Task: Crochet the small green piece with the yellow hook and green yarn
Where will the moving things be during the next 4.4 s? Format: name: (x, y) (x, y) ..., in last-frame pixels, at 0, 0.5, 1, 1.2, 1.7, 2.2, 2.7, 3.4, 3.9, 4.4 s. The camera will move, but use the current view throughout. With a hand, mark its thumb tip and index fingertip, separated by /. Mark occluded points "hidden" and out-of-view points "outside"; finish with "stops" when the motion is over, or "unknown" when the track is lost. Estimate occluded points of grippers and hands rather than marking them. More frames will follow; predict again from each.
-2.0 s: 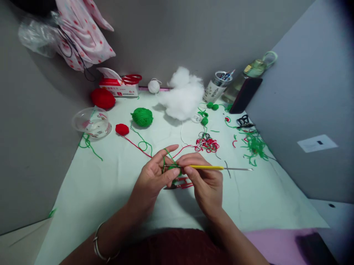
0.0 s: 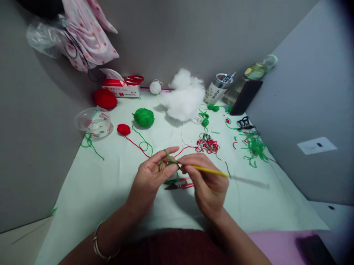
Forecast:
yellow-handled crochet hook: (213, 172) (211, 165) (219, 163) (206, 195) (214, 173) (212, 163) (217, 159) (215, 170) (201, 157) (182, 157)
small green crochet piece: (173, 166) (176, 168) (171, 167) (170, 167) (173, 169) (176, 169) (171, 168) (174, 167) (174, 167) (165, 170)
left hand: (179, 163)/(178, 148) (180, 164)/(180, 150) (174, 166)/(174, 151) (176, 166)/(172, 147) (179, 167)/(175, 146) (178, 164)/(179, 149) (174, 167)/(175, 150) (180, 167)/(178, 150) (177, 162)/(177, 149) (173, 156)/(173, 157)
right hand: (184, 166)/(176, 163) (189, 159)/(184, 160) (195, 161)/(185, 162) (181, 174)/(171, 171) (184, 165)/(177, 164) (191, 160)/(184, 161) (194, 160)/(185, 164) (186, 164)/(177, 162) (185, 156)/(178, 158) (167, 159)/(162, 157)

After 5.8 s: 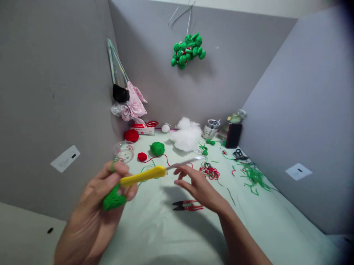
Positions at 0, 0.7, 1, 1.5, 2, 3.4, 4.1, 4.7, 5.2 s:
yellow-handled crochet hook: (145, 176) (224, 158) (211, 156) (204, 154) (206, 156) (216, 161) (208, 157) (207, 157) (211, 154)
small green crochet piece: (114, 199) (195, 157) (188, 155) (184, 158) stops
left hand: (130, 165)/(132, 167) (192, 159)/(196, 142) (189, 156)/(191, 143) (188, 160)/(188, 148) (188, 162)/(192, 150) (186, 158)/(187, 150) (188, 155)/(189, 149) (188, 155)/(189, 149) (185, 157)/(186, 151)
right hand: (179, 178)/(175, 166) (213, 159)/(204, 151) (196, 154)/(193, 149) (193, 155)/(189, 152) (193, 156)/(189, 153) (200, 159)/(193, 156) (196, 155)/(190, 152) (195, 154)/(190, 153) (199, 155)/(192, 154)

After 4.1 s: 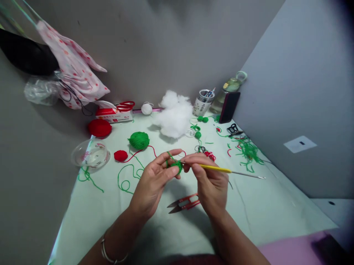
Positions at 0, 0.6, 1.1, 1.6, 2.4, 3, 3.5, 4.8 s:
yellow-handled crochet hook: (216, 169) (213, 167) (218, 160) (201, 198) (227, 171) (224, 162) (198, 207) (213, 154)
right hand: (193, 164)/(185, 163) (192, 162)/(185, 162) (198, 161)/(188, 163) (184, 176)/(174, 171) (197, 166)/(187, 164) (203, 161)/(193, 165) (185, 177)/(176, 173) (199, 154)/(190, 158)

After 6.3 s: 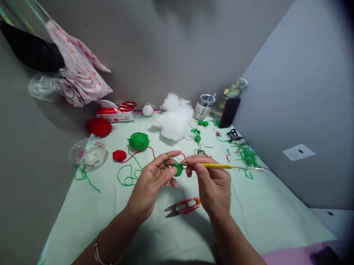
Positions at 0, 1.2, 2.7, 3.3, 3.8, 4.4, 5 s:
yellow-handled crochet hook: (217, 166) (206, 183) (222, 175) (217, 159) (193, 202) (195, 197) (213, 159)
small green crochet piece: (178, 170) (175, 169) (170, 167) (176, 172) (177, 168) (175, 168) (177, 172)
left hand: (181, 167)/(182, 153) (181, 166)/(178, 150) (175, 166)/(175, 153) (179, 169)/(180, 154) (180, 168)/(177, 151) (180, 166)/(179, 152) (180, 168)/(180, 155)
right hand: (195, 161)/(187, 162) (183, 170)/(175, 165) (197, 169)/(187, 169) (201, 160)/(192, 164) (183, 176)/(173, 172) (184, 173)/(175, 168) (199, 159)/(190, 162)

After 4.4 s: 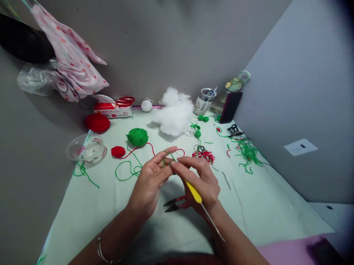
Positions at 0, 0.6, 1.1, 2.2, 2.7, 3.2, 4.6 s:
yellow-handled crochet hook: (194, 193) (214, 155) (206, 188) (216, 163) (223, 164) (211, 190) (221, 164)
small green crochet piece: (174, 163) (176, 167) (173, 166) (179, 167) (173, 166) (177, 170) (173, 166)
right hand: (183, 168)/(174, 164) (199, 155)/(189, 158) (184, 171)/(175, 166) (193, 158)/(186, 159) (199, 161)/(189, 162) (190, 170)/(181, 166) (200, 161)/(188, 162)

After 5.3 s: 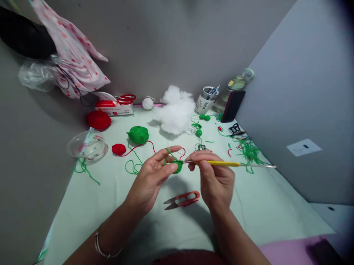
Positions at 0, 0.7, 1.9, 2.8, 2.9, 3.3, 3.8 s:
yellow-handled crochet hook: (223, 163) (213, 163) (207, 179) (220, 156) (222, 168) (233, 164) (214, 159)
small green crochet piece: (177, 167) (178, 166) (177, 167) (176, 166) (174, 165) (173, 160) (181, 169)
right hand: (200, 160)/(190, 160) (193, 157)/(185, 158) (184, 166)/(176, 160) (202, 156)/(190, 158) (195, 164)/(185, 161) (205, 160)/(195, 160) (193, 158)/(188, 159)

